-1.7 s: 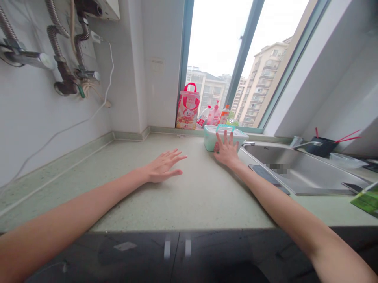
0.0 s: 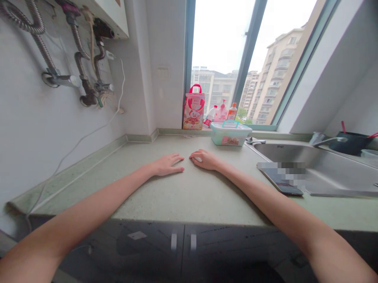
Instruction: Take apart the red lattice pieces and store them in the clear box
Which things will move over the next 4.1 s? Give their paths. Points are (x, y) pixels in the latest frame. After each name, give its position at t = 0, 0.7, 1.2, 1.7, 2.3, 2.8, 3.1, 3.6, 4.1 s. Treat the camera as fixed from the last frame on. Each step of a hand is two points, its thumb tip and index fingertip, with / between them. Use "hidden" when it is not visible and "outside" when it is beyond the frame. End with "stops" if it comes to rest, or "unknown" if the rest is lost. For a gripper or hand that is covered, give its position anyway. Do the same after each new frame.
clear plastic box with teal handle: (230, 134) (230, 134) (230, 134) (228, 134) (215, 138) (189, 160) stops
left hand: (185, 170)/(184, 159) (185, 170)/(185, 160) (184, 169)/(183, 160) (183, 168)/(183, 161) (180, 154)/(180, 147) (153, 133)/(158, 132) unknown
right hand: (194, 160)/(190, 159) (187, 164)/(181, 164) (218, 143)/(221, 133) (237, 131)/(234, 127) (222, 134)/(216, 131) (212, 137)/(203, 137) (207, 141)/(201, 137) (205, 143)/(200, 138) (210, 144)/(202, 139)

